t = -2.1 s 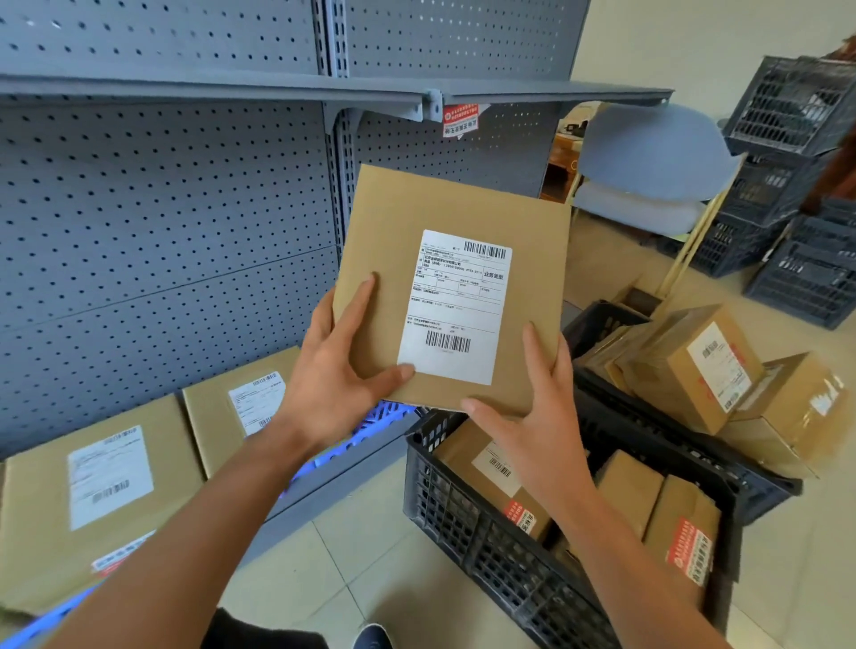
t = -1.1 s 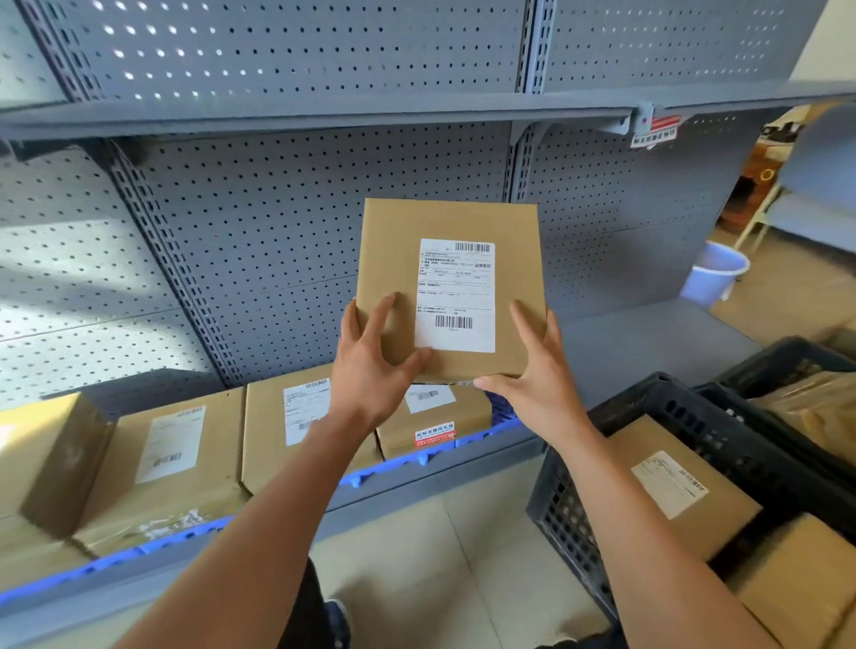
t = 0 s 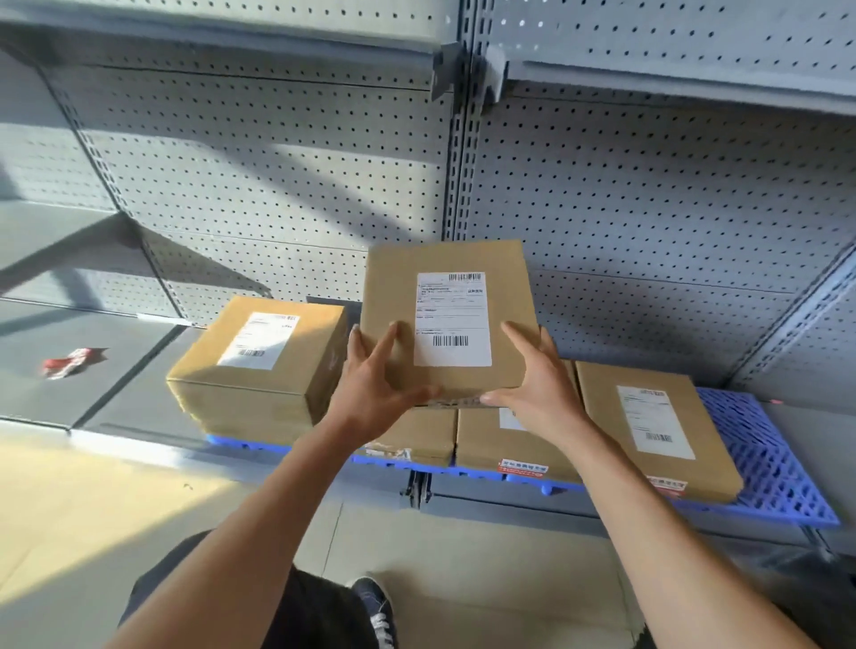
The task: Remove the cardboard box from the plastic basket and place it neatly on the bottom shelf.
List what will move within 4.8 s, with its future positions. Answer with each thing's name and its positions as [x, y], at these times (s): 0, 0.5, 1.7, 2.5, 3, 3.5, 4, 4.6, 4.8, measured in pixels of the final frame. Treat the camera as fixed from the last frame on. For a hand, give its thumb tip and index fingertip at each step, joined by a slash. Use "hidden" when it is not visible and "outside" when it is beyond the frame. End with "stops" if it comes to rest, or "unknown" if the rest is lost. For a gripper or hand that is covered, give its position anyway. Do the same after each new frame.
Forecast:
cardboard box with white label: [449, 322] [407, 344] [390, 368] stops
left hand: [440, 389]/[394, 320] [383, 389]/[364, 340] [293, 410]/[317, 384] [328, 394]/[323, 372] [440, 391]/[431, 370] [618, 422]/[606, 389] outside outside outside
right hand: [481, 399]/[505, 321] [425, 406]/[453, 347] [408, 416]/[432, 369] [416, 399]/[430, 367] [497, 429]/[492, 405] [696, 470]/[684, 436] outside outside outside

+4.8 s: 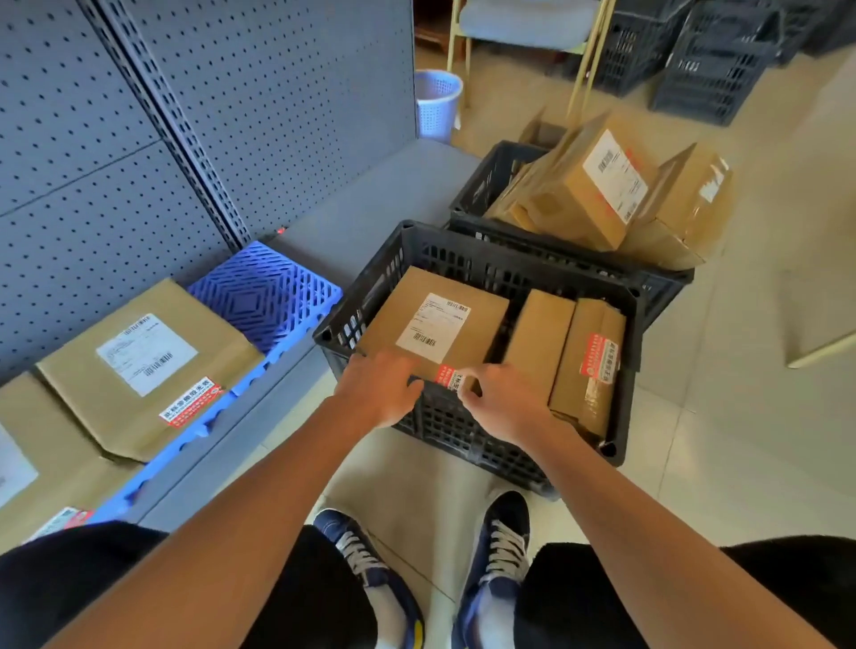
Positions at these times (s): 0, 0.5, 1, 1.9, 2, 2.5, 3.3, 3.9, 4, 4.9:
cardboard box with white label and red corner sticker: [435, 327] [435, 327] [435, 327] [437, 338] [438, 338] [441, 314] [385, 259] [206, 274] [179, 286] outside
left hand: [421, 378]/[420, 370] [413, 396]/[420, 379] [418, 369]/[415, 373] [405, 351]/[394, 332] [405, 350]/[395, 332] [415, 341]/[399, 305] [367, 337]/[318, 266] [186, 378]/[132, 305] [157, 401]/[109, 325] outside
right hand: [460, 383]/[459, 372] [445, 406]/[447, 388] [460, 385]/[462, 376] [439, 402]/[460, 351] [441, 402]/[461, 350] [440, 380]/[466, 333] [415, 356]/[435, 269] [277, 383]/[271, 291] [255, 391]/[243, 298] [42, 461]/outside

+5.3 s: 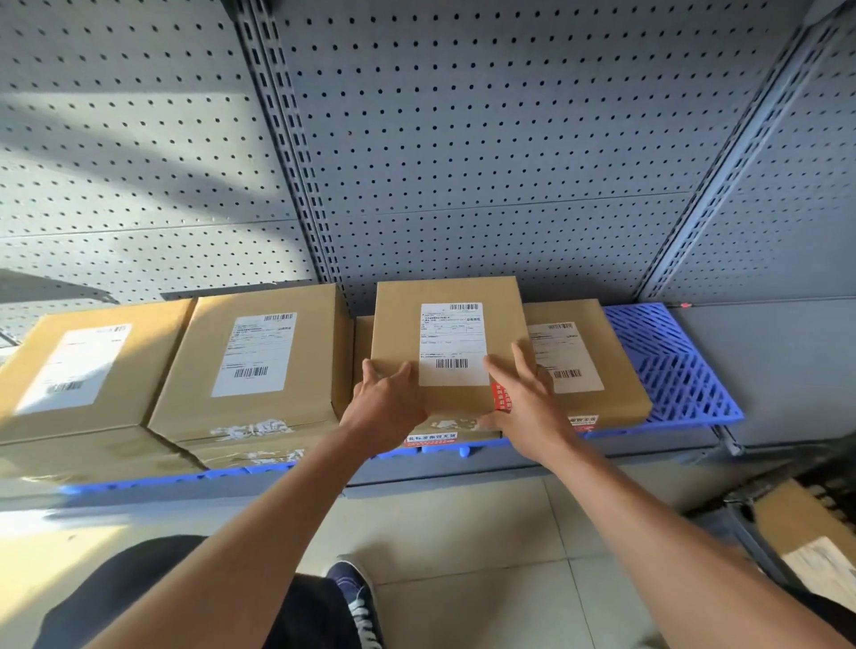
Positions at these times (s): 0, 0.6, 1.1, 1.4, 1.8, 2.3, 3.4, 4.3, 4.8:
cardboard box with white label and red corner sticker: [449, 351] [441, 353] [422, 354] [421, 354] [421, 354] [422, 357] [422, 357] hidden hidden
left hand: [423, 414]/[413, 383] [358, 374]/[357, 348] [328, 400]/[341, 355] [332, 406]/[350, 361] [345, 398]/[353, 363] [390, 382]/[385, 355] outside outside outside
right hand: [483, 416]/[489, 357] [476, 408]/[474, 354] [459, 405]/[453, 353] [461, 399]/[449, 353] [442, 399]/[447, 350] [461, 387]/[461, 353] outside outside outside

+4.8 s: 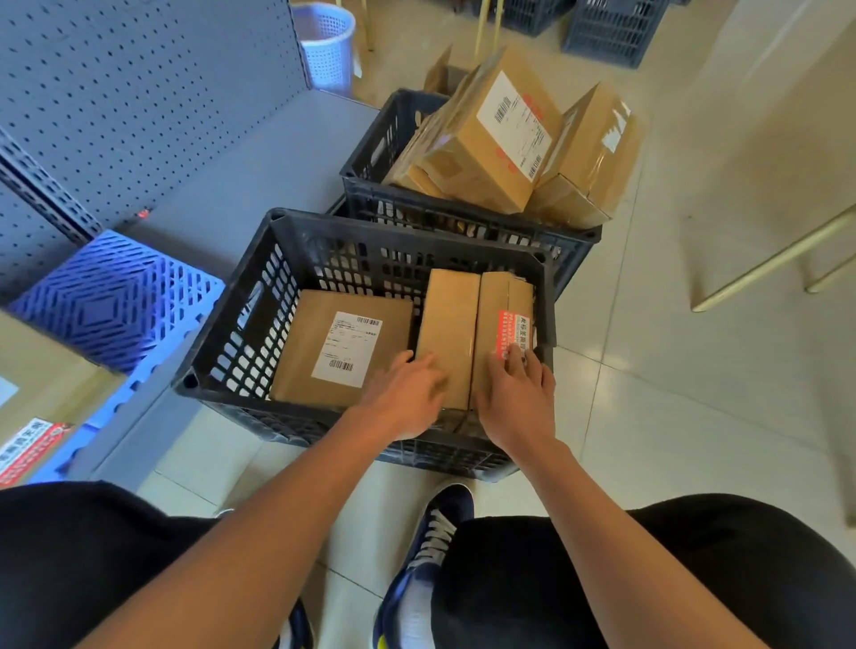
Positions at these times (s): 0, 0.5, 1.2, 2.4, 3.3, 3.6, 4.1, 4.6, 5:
cardboard box with white label and red side sticker: [506, 335] [498, 334] [491, 341] [517, 261] [347, 181] [306, 147] [267, 152] [325, 201] [334, 211]
plain taped cardboard box: [447, 340] [441, 339] [434, 339] [444, 364] stops
left hand: [442, 395]/[451, 370] [434, 400]/[442, 367] [429, 398]/[436, 365] [469, 330]/[470, 276] [357, 317]/[276, 207] [327, 267]/[257, 176] [240, 243]/[161, 145] [217, 272]/[190, 191] [239, 284]/[227, 225]
right hand: [477, 388]/[490, 356] [464, 390]/[482, 343] [463, 405]/[496, 342] [463, 401]/[548, 280] [359, 360]/[347, 192] [331, 310]/[262, 156] [317, 221]/[323, 169] [373, 200]/[432, 162] [375, 213]/[453, 140]

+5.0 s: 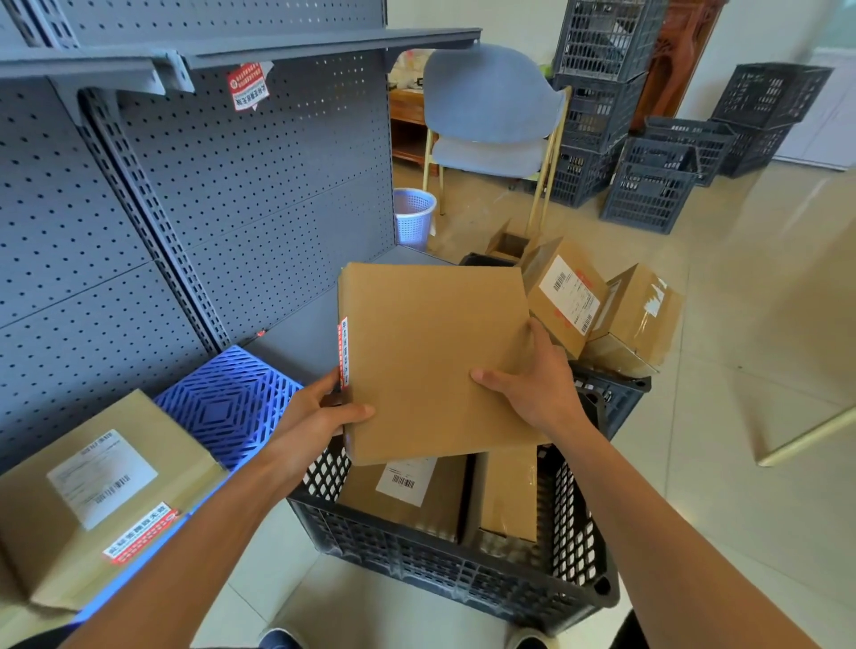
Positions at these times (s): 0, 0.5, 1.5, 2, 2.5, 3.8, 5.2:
cardboard box with white label and red side sticker: [439, 361] [426, 364] [416, 335] [406, 342] [396, 332] [393, 379] [393, 339]
left hand: [371, 413]/[369, 369] [346, 370]/[331, 341] [287, 330]/[324, 333] [306, 347]/[306, 328] [337, 367]/[302, 317] [332, 377]/[329, 361] [299, 362]/[244, 351]
right hand: [473, 368]/[531, 318] [478, 378]/[518, 320] [520, 316]/[516, 301] [501, 361]/[504, 311] [470, 347]/[527, 336] [465, 391]/[490, 324] [435, 369]/[508, 339]

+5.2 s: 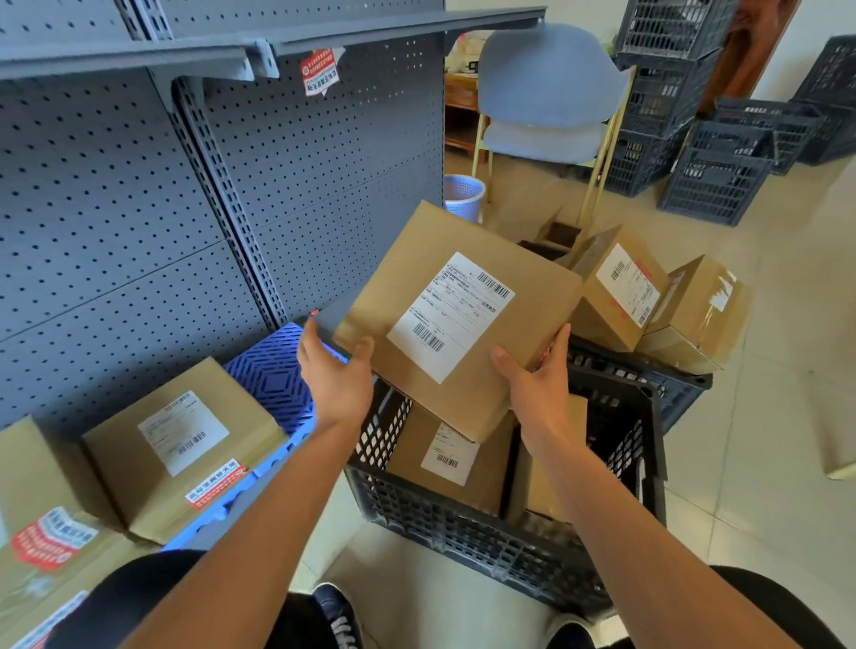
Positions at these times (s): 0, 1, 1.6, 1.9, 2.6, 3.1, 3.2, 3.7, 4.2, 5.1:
cardboard box with white label and red side sticker: [455, 318] [278, 368] [214, 384] [212, 402] [197, 407] [188, 407] stops
plain taped cardboard box: [548, 475] [548, 475] [548, 475] [548, 475] [548, 475] [548, 475] [548, 475] [548, 475] [548, 475] [554, 449]
left hand: [365, 336]/[314, 323] [158, 410]/[143, 399] [134, 438]/[74, 412] [143, 442]/[100, 428] [117, 468]/[87, 455] [105, 487]/[94, 462] [111, 485]/[94, 461] [131, 455]/[107, 428] [331, 415]/[331, 398] [508, 490]/[507, 479]
right hand: [494, 349]/[568, 324] [265, 437]/[290, 355] [221, 446]/[211, 370] [224, 445]/[212, 380] [223, 425]/[198, 391] [216, 424]/[184, 395] [210, 430]/[184, 395] [193, 416]/[194, 394] [398, 421]/[400, 400] [526, 473]/[571, 447]

